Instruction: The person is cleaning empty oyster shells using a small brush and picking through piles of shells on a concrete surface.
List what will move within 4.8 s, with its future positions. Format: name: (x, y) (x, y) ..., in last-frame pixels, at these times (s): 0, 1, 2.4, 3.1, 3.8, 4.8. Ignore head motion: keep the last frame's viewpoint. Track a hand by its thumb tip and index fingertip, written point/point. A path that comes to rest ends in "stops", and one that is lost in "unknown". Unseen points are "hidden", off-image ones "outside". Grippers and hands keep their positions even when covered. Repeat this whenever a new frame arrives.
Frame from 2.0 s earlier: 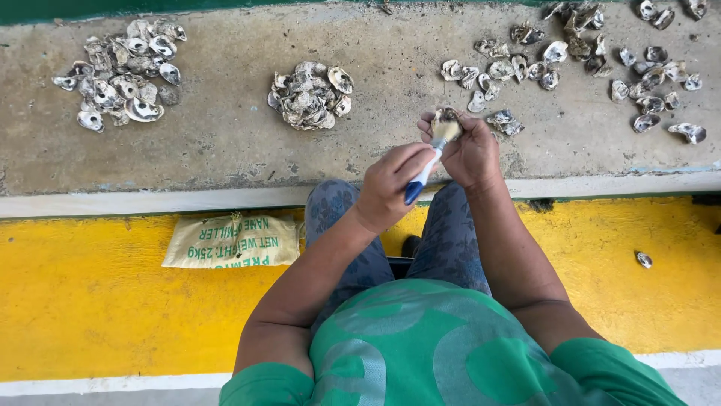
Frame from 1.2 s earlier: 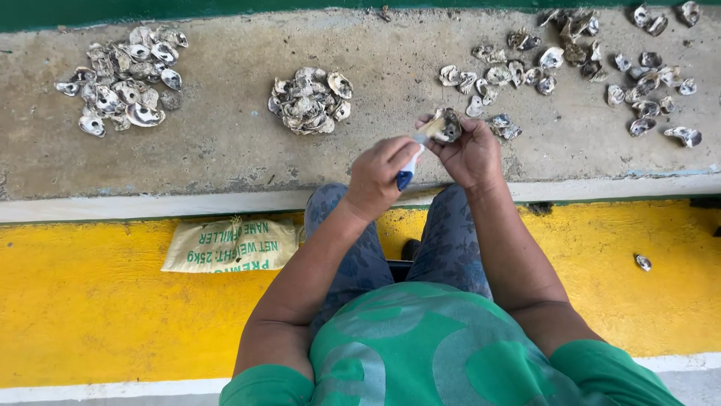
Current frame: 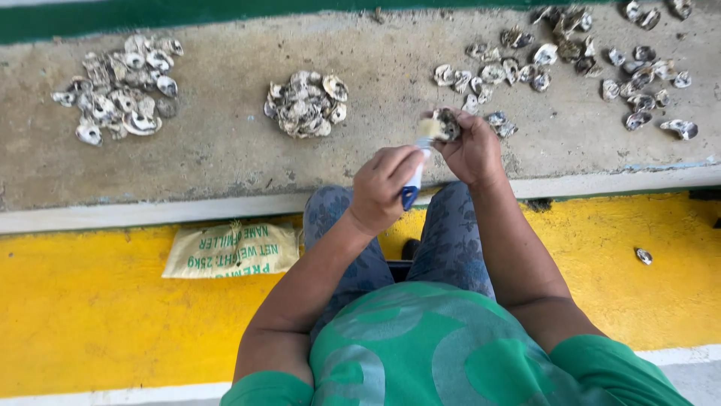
small white and blue brush: (419, 161) (420, 154) (398, 133) (413, 160) (409, 152) (413, 146)
left hand: (430, 172)/(423, 151) (427, 163)/(428, 149) (411, 139)/(406, 122) (420, 160)/(416, 148) (416, 158)/(415, 147) (417, 150)/(412, 139)
right hand: (464, 116)/(437, 108) (463, 107)/(434, 113) (457, 118)/(439, 119) (449, 135)/(449, 104) (451, 137)/(449, 108) (456, 141)/(457, 102)

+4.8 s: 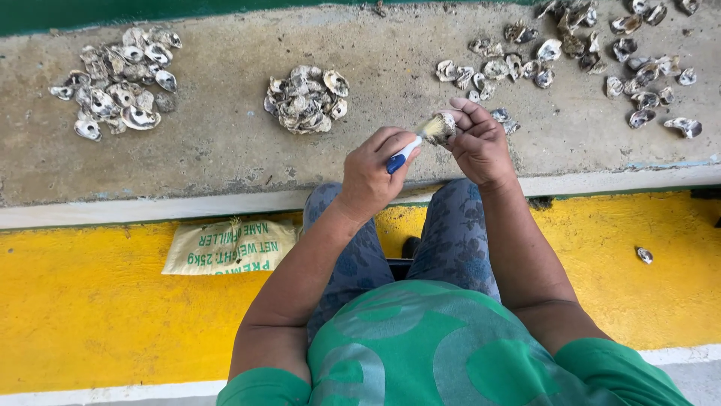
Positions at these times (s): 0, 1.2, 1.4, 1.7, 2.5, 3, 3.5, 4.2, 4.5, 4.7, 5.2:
small white and blue brush: (412, 144) (421, 152) (391, 134) (405, 145) (423, 151) (415, 161) (432, 169) (401, 142) (405, 148) (411, 151) (411, 146)
oyster shell: (443, 126) (439, 127) (437, 126) (444, 127) (445, 130) (445, 123) (449, 127) (447, 133) (439, 132) (438, 131) (433, 143)
left hand: (416, 149)/(411, 138) (429, 153)/(423, 139) (403, 142)/(398, 128) (414, 151)/(410, 136) (425, 152)/(420, 140) (423, 164)/(421, 150) (435, 169)/(432, 156) (410, 147)/(404, 135) (413, 152)/(409, 139) (419, 154)/(414, 141) (414, 150)/(414, 139)
right hand: (456, 139)/(457, 101) (439, 138)/(475, 85) (442, 140)/(476, 87) (444, 137)/(473, 91) (447, 135)/(458, 106) (456, 129)/(460, 110) (466, 124)/(464, 112) (464, 126)/(457, 115) (456, 129)/(448, 114) (443, 141)/(443, 119) (442, 148)/(438, 130)

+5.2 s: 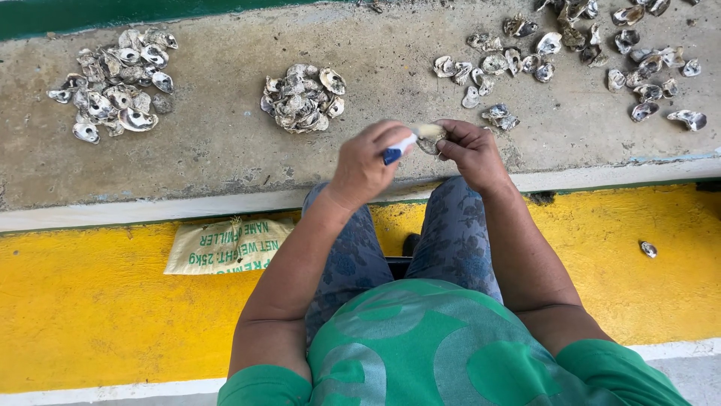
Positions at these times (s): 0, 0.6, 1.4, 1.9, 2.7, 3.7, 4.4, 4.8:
small white and blue brush: (408, 142) (420, 152) (414, 154) (389, 144) (375, 133) (395, 143) (398, 139) (383, 145)
oyster shell: (430, 139) (437, 135) (440, 135) (441, 134) (442, 132) (431, 132) (434, 131) (440, 126)
left hand: (410, 146)/(410, 135) (424, 154)/(424, 142) (412, 153)/(412, 143) (400, 146)/(396, 136) (386, 135)/(385, 127) (401, 146)/(395, 133) (403, 149)/(398, 137) (395, 147)/(391, 138)
right hand: (440, 144)/(435, 126) (445, 144)/(436, 124) (453, 139)/(447, 120) (455, 135)/(453, 118) (459, 133)/(452, 115) (435, 145)/(436, 116) (438, 142)/(443, 110) (448, 140)/(450, 115)

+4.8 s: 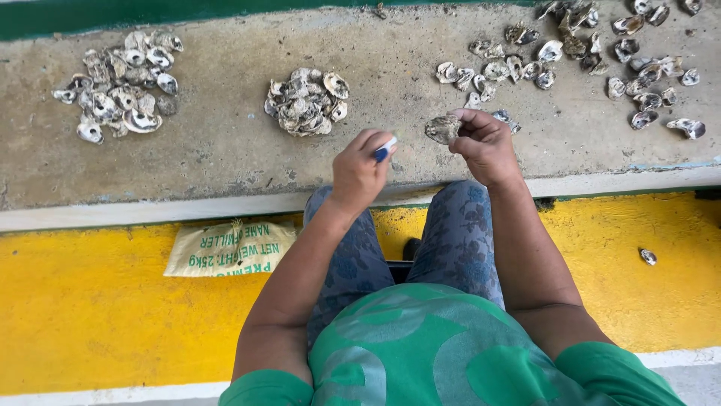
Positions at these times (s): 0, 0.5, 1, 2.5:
small white and blue brush: (386, 148) (397, 152) (407, 155) (410, 157)
oyster shell: (443, 129) (437, 134) (434, 135) (431, 138)
left hand: (398, 149)/(395, 141) (408, 153)/(406, 143) (422, 156)/(417, 139) (413, 161)/(415, 148)
right hand: (450, 143)/(453, 118) (451, 133)/(436, 120) (459, 119)/(438, 133) (451, 122)/(434, 135)

